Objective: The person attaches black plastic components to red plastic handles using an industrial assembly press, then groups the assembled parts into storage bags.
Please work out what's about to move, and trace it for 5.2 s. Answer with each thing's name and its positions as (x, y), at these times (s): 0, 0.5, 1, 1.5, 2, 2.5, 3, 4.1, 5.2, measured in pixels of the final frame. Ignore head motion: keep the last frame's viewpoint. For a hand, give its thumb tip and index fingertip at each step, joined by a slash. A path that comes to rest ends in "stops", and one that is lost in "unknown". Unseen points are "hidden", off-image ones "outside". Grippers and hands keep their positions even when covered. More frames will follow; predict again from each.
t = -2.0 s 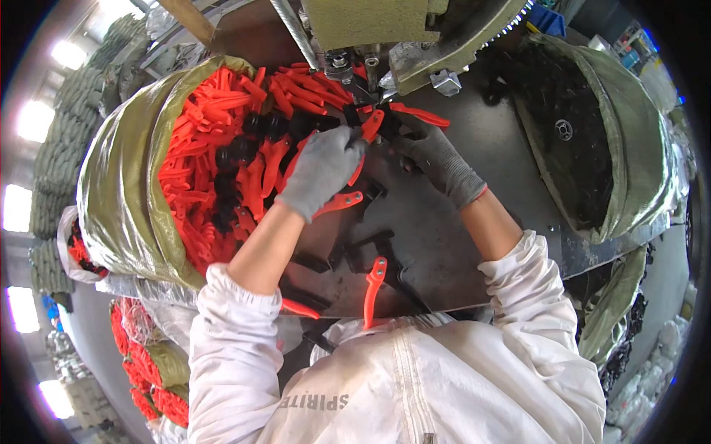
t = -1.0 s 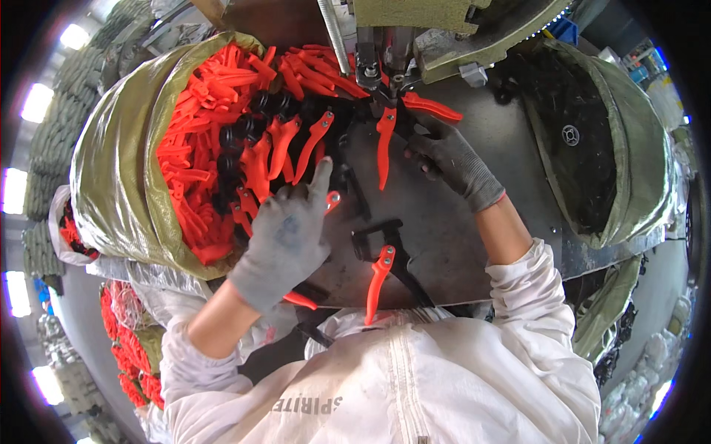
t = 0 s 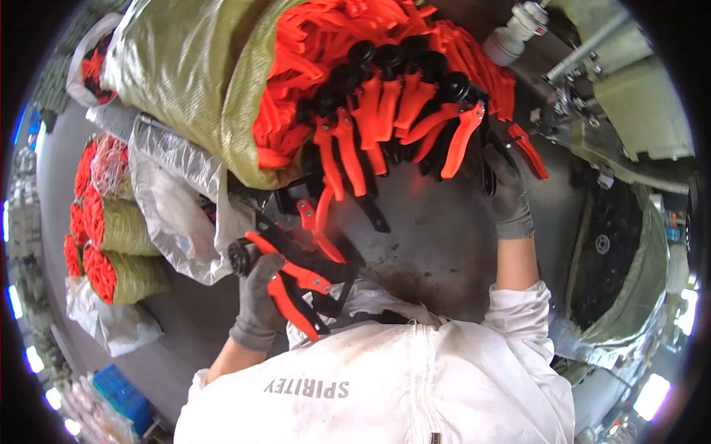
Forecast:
bunch of red and black assembled tools: (375, 109) (382, 101) (371, 102) (400, 113) (299, 102) (183, 136) hidden hidden hidden
red-handled black tool: (467, 128) (453, 122) (427, 119) (460, 150) hidden hidden hidden hidden hidden
red-handled black tool: (287, 297) (366, 220) (372, 205) (377, 225) hidden hidden hidden hidden hidden
left hand: (279, 254)/(286, 227) (343, 162)/(320, 139) (369, 155)/(311, 124) (379, 181)/(316, 134) (283, 220)/(211, 140) (170, 216)/(153, 201) (186, 231)/(167, 221) (374, 123)/(387, 77) (432, 214)/(453, 192)
right hand: (492, 150)/(479, 129) (469, 86)/(455, 77) (445, 88)/(429, 75) (461, 150)/(460, 126) (469, 169)/(464, 112) (176, 223)/(160, 190) (292, 231)/(285, 201) (587, 201)/(601, 200) (573, 246)/(584, 234)

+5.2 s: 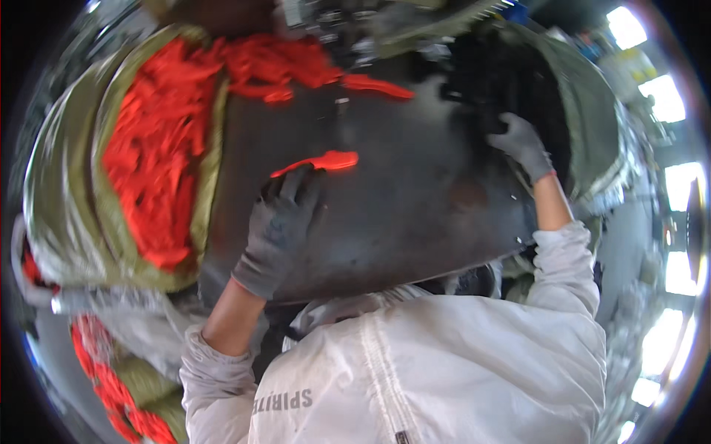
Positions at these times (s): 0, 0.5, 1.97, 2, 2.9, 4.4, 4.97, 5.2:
red plastic handle: (319, 163) (326, 150) (333, 118) (337, 115) (274, 219) stops
black plastic tool body: hidden hidden (370, 90) (374, 88) (300, 163) stops
red plastic handle: hidden hidden (277, 104) (282, 98) (328, 130) (326, 117) (342, 123) (346, 127)
black plastic tool body: hidden hidden hidden hidden hidden (355, 95) (364, 100) (365, 105)
red plastic handle: hidden hidden hidden hidden hidden hidden (248, 102) (303, 111)
left hand: (316, 203)/(317, 173) (320, 164)/(314, 151) (263, 98)/(267, 83) (266, 98)/(270, 82) (333, 128)/(333, 125) (184, 125)/(179, 116) (261, 108)/(241, 83) (324, 127)/(310, 112)
right hand: (498, 137)/(504, 119) (536, 133)/(519, 114) (369, 115)/(366, 90) (370, 116)/(366, 90) (411, 125)/(416, 102) (364, 110)/(364, 96) (373, 114)/(369, 96) (367, 125)/(363, 108)

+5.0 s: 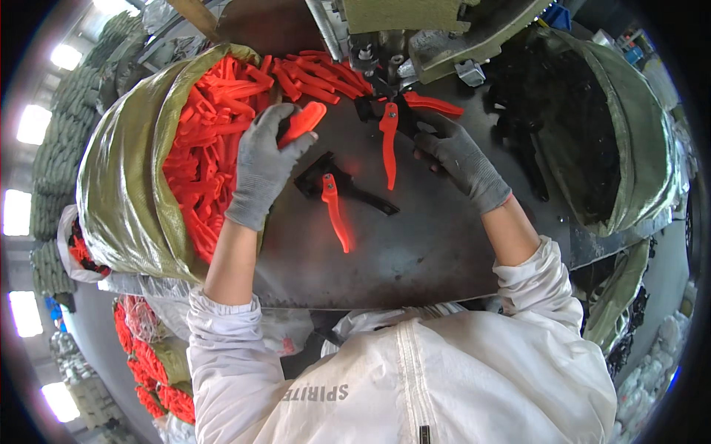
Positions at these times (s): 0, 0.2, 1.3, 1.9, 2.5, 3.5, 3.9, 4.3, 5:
red plastic handle: (389, 144) (398, 149) (351, 201) stops
black plastic tool body: (409, 122) (414, 127) (376, 186) stops
red plastic handle: (298, 124) (355, 134) (387, 121) (370, 133) (387, 141) (349, 198) stops
black plastic tool body: hidden hidden (436, 98) (395, 110) (413, 118) (394, 165) stops
red plastic handle: hidden hidden hidden hidden hidden (242, 181) (328, 135) (359, 144) (373, 130)
black plastic tool body: hidden hidden hidden hidden hidden hidden hidden (459, 114) (402, 110)
left hand: (311, 132)/(289, 107) (371, 152)/(357, 136) (385, 112)/(391, 121) (251, 164)/(247, 153) (243, 194)/(238, 176) (258, 184)/(236, 183) (319, 144)/(317, 154) (363, 140)/(371, 145) (379, 125)/(381, 132)
right hand: (418, 135)/(415, 115) (414, 146)/(410, 127) (428, 122)/(422, 97) (411, 134)/(410, 109) (417, 142)/(411, 122) (532, 93)/(536, 76) (524, 109)/(524, 91) (458, 118)/(460, 89) (412, 128)/(408, 102)

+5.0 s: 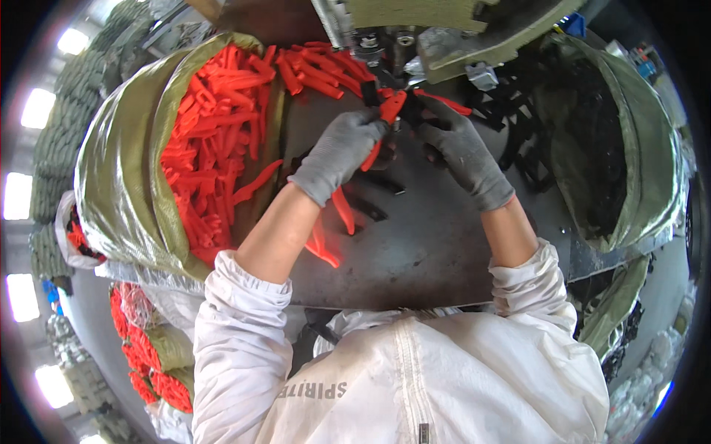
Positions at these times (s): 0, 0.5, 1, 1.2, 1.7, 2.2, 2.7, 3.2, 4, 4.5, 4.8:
red plastic handle: (380, 130) (374, 132) (393, 144) (379, 156) (343, 188) stops
black plastic tool body: (412, 110) (409, 108) (415, 123) (403, 136) (372, 170) (372, 170) (372, 170) (372, 170) hidden hidden hidden
red plastic handle: (258, 181) (262, 173) (361, 134) (433, 133) (380, 128) (389, 127) (381, 138) (384, 144) (363, 171) (351, 187) (351, 187)
black plastic tool body: hidden hidden hidden hidden hidden (423, 104) (412, 113) (412, 121) hidden hidden hidden
red plastic handle: hidden hidden hidden hidden hidden hidden hidden hidden (359, 143) (380, 123) (378, 126)
black plastic tool body: hidden hidden hidden hidden hidden hidden hidden hidden (552, 170) (425, 109) (418, 108)
left hand: (388, 124)/(389, 131) (257, 182)/(254, 171) (351, 139)/(357, 125) (415, 136)/(419, 142) (378, 127)/(381, 130) (393, 113)/(396, 117) (267, 163)/(264, 155) (242, 188)/(236, 176) (373, 136)/(371, 146) (392, 110)/(394, 117) (392, 111)/(396, 119)
right hand: (421, 130)/(419, 101) (422, 134)/(420, 102) (421, 146)/(419, 115) (416, 155)/(409, 137) (510, 104)/(492, 82) (438, 122)/(433, 98) (426, 137)/(425, 113) (425, 142)/(423, 117) (566, 154)/(559, 140) (442, 127)/(439, 107) (437, 129)/(436, 106)

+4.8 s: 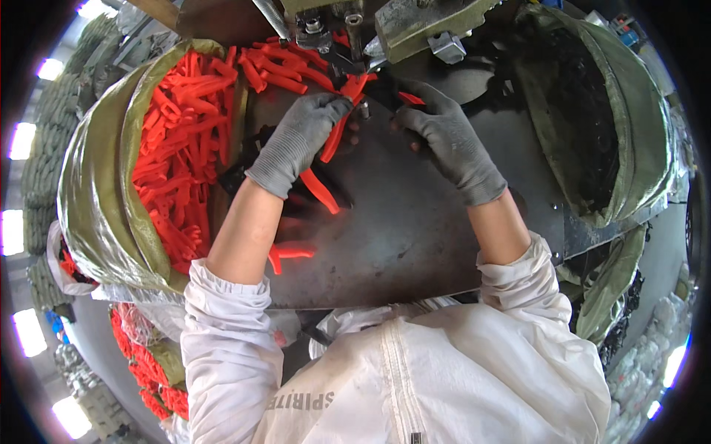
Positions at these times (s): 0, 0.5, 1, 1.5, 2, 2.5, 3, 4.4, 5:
red plastic handle: (342, 115) (330, 133) (329, 141) (347, 134) (340, 160) (334, 189) stops
black plastic tool body: (382, 91) (380, 99) (374, 106) (380, 105) hidden hidden hidden hidden hidden
red plastic handle: hidden hidden (182, 165) (270, 150) (371, 120) (341, 119) (343, 110) (356, 129) (304, 208)
black plastic tool body: hidden hidden hidden hidden hidden (506, 116) (389, 81) (385, 103) (343, 201)
red plastic handle: hidden hidden hidden hidden hidden hidden hidden (262, 91) (347, 125)
left hand: (354, 98)/(360, 106) (231, 136)/(231, 123) (183, 163)/(195, 166) (288, 176)/(304, 141) (370, 104)/(385, 128) (340, 110)/(349, 121) (354, 95)/(362, 106) (256, 104)/(271, 90) (350, 119)/(358, 125)
right hand: (404, 110)/(402, 86) (397, 119)/(395, 95) (391, 129)/(387, 101) (399, 123)/(391, 97) (390, 127)/(385, 101) (496, 98)/(492, 84) (401, 108)/(396, 78) (389, 130)/(386, 98) (474, 63)/(461, 39)

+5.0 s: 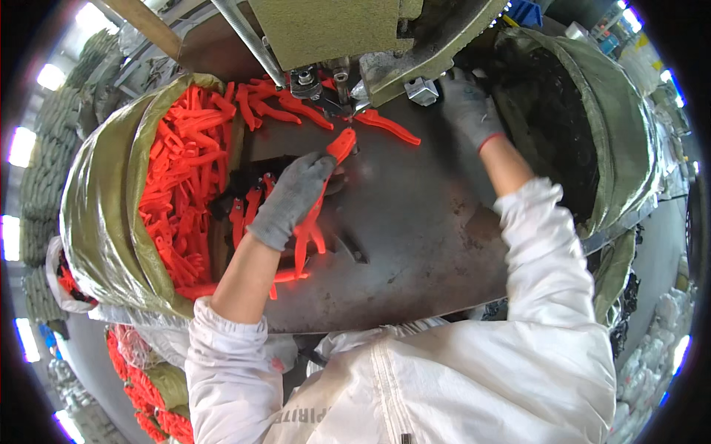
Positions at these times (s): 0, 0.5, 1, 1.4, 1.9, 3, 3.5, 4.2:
red plastic handle: (331, 162) (330, 150) (327, 154) (331, 161) (348, 169) (325, 219) stops
black plastic tool body: hidden (385, 118) (358, 131) (354, 138) (364, 143) hidden hidden (342, 219)
red plastic handle: hidden hidden hidden hidden (267, 124) (329, 165) (323, 155) (327, 154)
black plastic tool body: hidden hidden hidden hidden hidden hidden (533, 89) (360, 131)
left hand: (332, 159)/(340, 163) (336, 137)/(345, 143) (333, 143)/(345, 153) (277, 121)/(273, 119) (270, 123)/(270, 110) (337, 163)/(337, 171) (320, 172)/(319, 168) (335, 139)/(341, 150)
right hand: (445, 95)/(432, 73) (395, 135)/(389, 111) (373, 145)/(368, 115) (364, 156)/(360, 133) (368, 162)/(366, 134) (562, 93)/(577, 84) (540, 105)/(548, 84) (370, 151)/(367, 121)

